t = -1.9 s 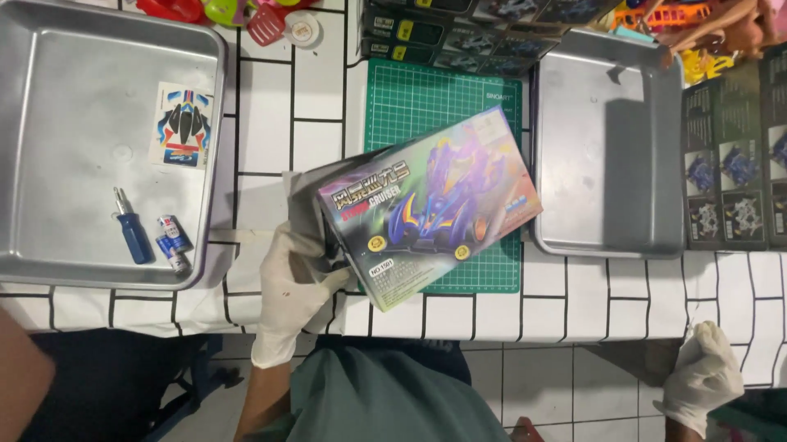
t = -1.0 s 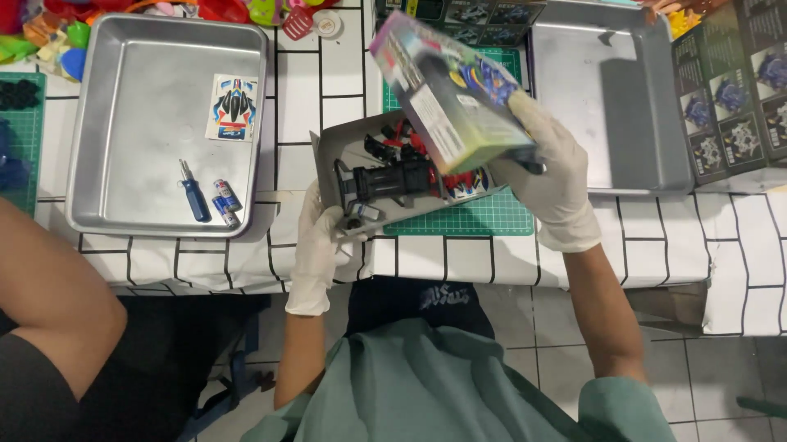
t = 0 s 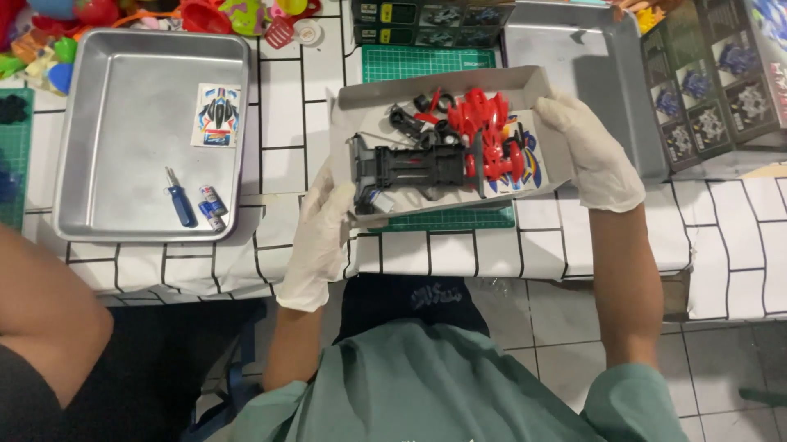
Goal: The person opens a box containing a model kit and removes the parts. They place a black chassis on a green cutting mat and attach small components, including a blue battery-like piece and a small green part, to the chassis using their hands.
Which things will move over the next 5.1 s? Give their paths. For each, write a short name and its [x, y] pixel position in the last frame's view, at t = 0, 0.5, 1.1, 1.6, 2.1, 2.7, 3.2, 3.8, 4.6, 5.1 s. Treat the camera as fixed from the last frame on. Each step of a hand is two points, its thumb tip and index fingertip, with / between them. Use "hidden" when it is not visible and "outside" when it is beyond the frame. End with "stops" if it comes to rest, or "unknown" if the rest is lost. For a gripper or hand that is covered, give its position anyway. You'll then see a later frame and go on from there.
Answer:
printed model kit box lid: [432, 132] [401, 150] [433, 152] [429, 152] [434, 155] [431, 141] [480, 183] [482, 185] [438, 188] [431, 194]
plain cardboard box base: [449, 145] [663, 102] [604, 76] [592, 57] [682, 64] [590, 174] hidden hidden [460, 258] hidden
black car chassis: [416, 166] [608, 83] [539, 65] [535, 72] stops
red car body shell: [488, 133] [678, 114] [570, 120] [548, 135] stops
sticker sheet with orange and blue decals: [519, 157] [671, 154] [618, 131] [580, 114] stops
left hand: [349, 190]/[336, 152] [382, 187]/[349, 175] [391, 213]/[367, 177] [377, 211]/[360, 174] [361, 206]/[326, 165] [336, 246]/[310, 196] [378, 231]/[372, 193] [403, 251]/[370, 199] [387, 251]/[354, 196] [388, 247]/[356, 195]
right hand: [541, 105]/[514, 86] [735, 141]/outside [591, 142]/[639, 99] [602, 142]/[653, 96] [686, 115]/[786, 98] [629, 155]/[650, 140] [570, 166]/[541, 156] [592, 192]/[593, 153] [531, 202]/[531, 161] [518, 226]/[523, 175]

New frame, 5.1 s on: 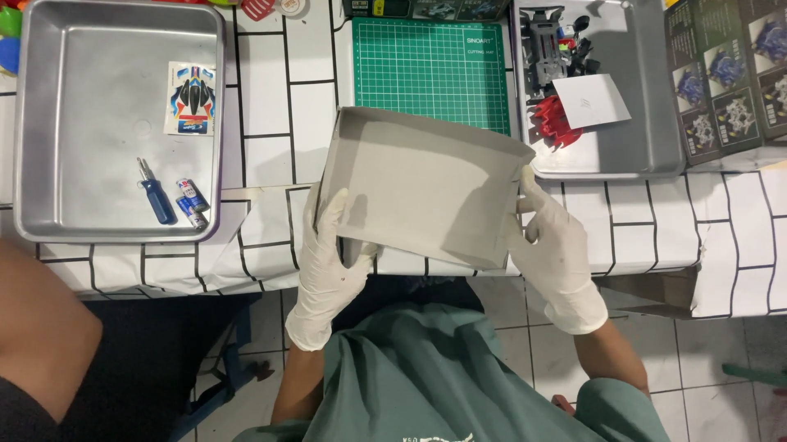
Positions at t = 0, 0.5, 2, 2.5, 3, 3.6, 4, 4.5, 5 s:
printed model kit box lid: [425, 187] [420, 215] [438, 228] [421, 185] [442, 148] [460, 122] [438, 156] [425, 183] [455, 208]
plain cardboard box base: hidden hidden [380, 250] [398, 104] [439, 241] [416, 233] [403, 271] [406, 249] [410, 225]
left hand: [379, 244]/[343, 190] [349, 191]/[312, 134] [408, 171]/[420, 95] [378, 136]/[388, 99] [386, 132]/[388, 108] [369, 125]/[372, 106] [357, 124]/[371, 109] [364, 136]/[377, 94] [385, 114]/[406, 98]
right hand: [519, 221]/[526, 167] [514, 201]/[517, 150] [469, 116]/[479, 99] [495, 102]/[482, 66] [506, 61]/[493, 36] [573, 41]/outside [493, 64]/[458, 42] [455, 92]/[434, 92] [435, 101]/[443, 113]

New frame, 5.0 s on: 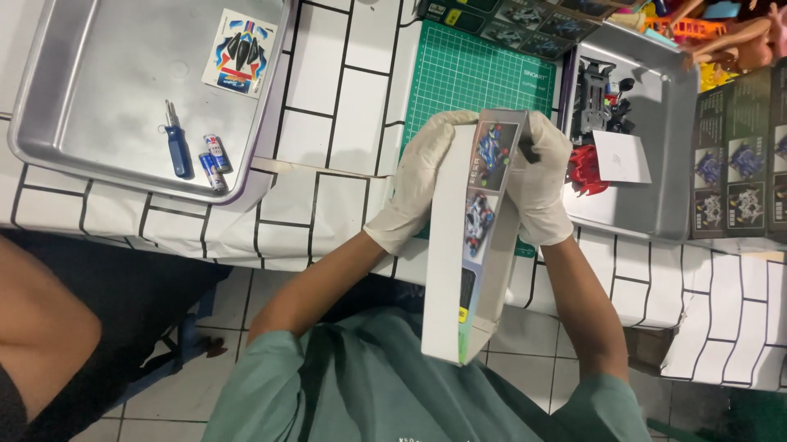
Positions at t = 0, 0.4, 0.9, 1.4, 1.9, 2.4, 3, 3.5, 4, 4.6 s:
printed model kit box lid: [492, 233] [502, 229] [497, 237] [499, 181] [569, 133] [494, 124] [559, 165] [551, 195] [526, 137] [529, 109]
plain cardboard box base: [448, 239] [455, 240] [458, 253] [469, 216] [552, 63] [551, 76] [624, 174] [590, 224] [557, 72] [589, 102]
left hand: [454, 127]/[475, 117] [465, 122]/[486, 121] [469, 123]/[468, 125] [429, 122]/[450, 93] [448, 195]/[482, 97] [438, 214]/[391, 53] [557, 211]/[633, 68] [570, 228]/[623, 175] [555, 208]/[590, 175] [546, 185]/[577, 109]
right hand: [496, 125]/[500, 138] [508, 130]/[520, 147] [495, 144]/[497, 148] [491, 137]/[488, 111] [580, 124]/[628, 85] [575, 146]/[553, 177] [618, 249]/[624, 111] [631, 199]/[624, 165] [609, 182]/[599, 170] [561, 198]/[605, 136]

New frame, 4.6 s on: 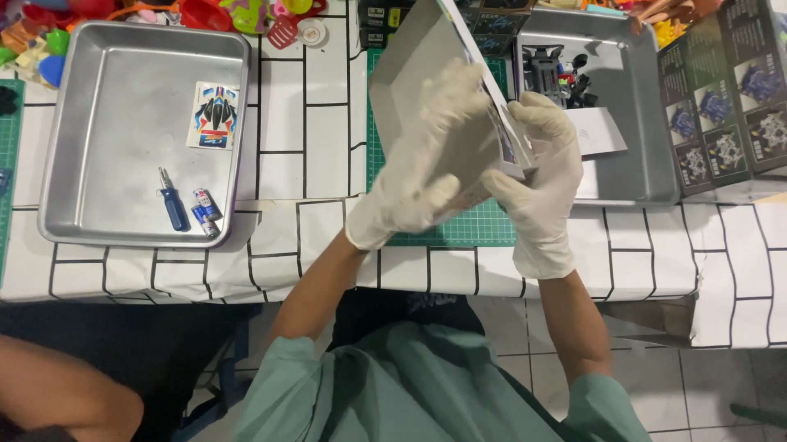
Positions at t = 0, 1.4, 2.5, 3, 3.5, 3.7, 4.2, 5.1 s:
printed model kit box lid: [437, 104] [404, 157] [341, 118] [362, 133] [390, 135] [448, 139] [398, 180] [431, 145]
plain cardboard box base: [486, 86] [386, 222] [281, 148] [310, 151] [321, 152] [321, 146] [339, 223] [382, 166]
left hand: [466, 169]/[475, 95] [372, 225]/[373, 200] [360, 212]/[346, 208] [388, 224]/[378, 218] [396, 236]/[399, 229] [350, 223]/[361, 185] [379, 239]/[394, 187] [417, 223]/[429, 190]
right hand: [492, 178]/[517, 112] [493, 184]/[486, 171] [466, 180]/[455, 151] [437, 220]/[436, 208] [467, 237]/[480, 234] [550, 245]/[563, 218] [468, 325]/[467, 299] [429, 242]/[450, 227]

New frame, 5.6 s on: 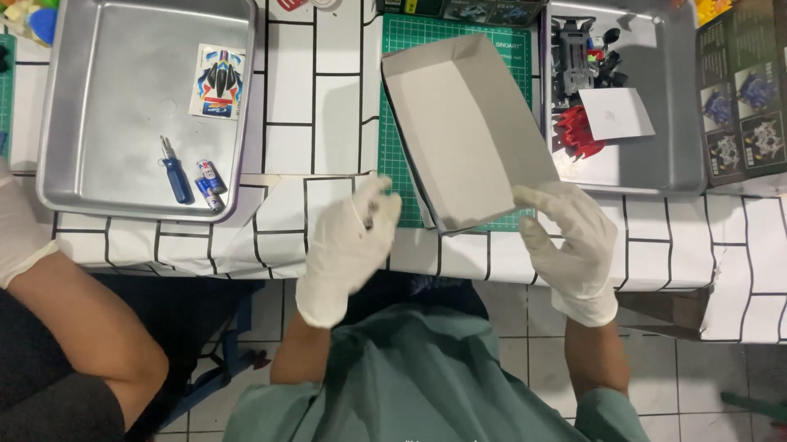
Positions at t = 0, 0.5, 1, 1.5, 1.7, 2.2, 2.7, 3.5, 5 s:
printed model kit box lid: [467, 133] [446, 123] [291, 82] [294, 98] stops
plain cardboard box base: [421, 203] [445, 138] [290, 94] [293, 108] stops
black car chassis: [572, 58] [572, 58] [572, 58] [572, 58] [572, 58] [572, 58] [576, 61] [451, 194] [439, 177]
sticker sheet with orange and blue decals: [616, 113] [616, 113] [616, 113] [621, 114] [673, 91] [330, 115] [314, 120] stops
left hand: [402, 197]/[396, 178] [370, 153]/[339, 139] [339, 184]/[327, 196] [376, 181]/[344, 187] [388, 173]/[353, 155] [343, 143]/[346, 143] [306, 150]/[293, 139] [435, 207]/[429, 161] [460, 239]/[424, 171]
right hand: [512, 218]/[515, 192] [531, 194]/[559, 141] [570, 167]/[590, 127] [609, 150]/[627, 110] [679, 103]/[665, 115] [588, 147]/[572, 145] [556, 111]/[598, 93] [496, 179]/[471, 175] [642, 57]/[618, 41]

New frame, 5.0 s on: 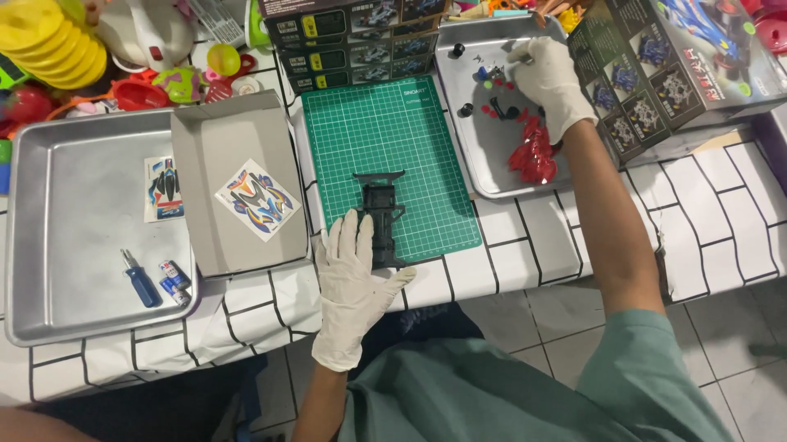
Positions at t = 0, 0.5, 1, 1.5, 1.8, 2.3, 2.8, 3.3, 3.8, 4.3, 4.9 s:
black car chassis: [380, 219] [380, 219] [380, 219] [392, 228] stops
small brass contact piece: hidden hidden [527, 80] [384, 204] [384, 207] [386, 208] stops
small blue and silver motor: [484, 75] [484, 75] [484, 75] [484, 75] [484, 75] [484, 75] [484, 75] [484, 75] [508, 94] stops
right hand: [531, 71]/[508, 63] [544, 74]/[517, 67] [531, 88]/[522, 83] [390, 209]/[383, 200] [395, 211]/[383, 205] [390, 210]/[375, 194] [423, 179]/[403, 177] [512, 82]/[508, 71] [524, 87]/[510, 85] [482, 48]/[478, 50] [431, 195]/[421, 189]

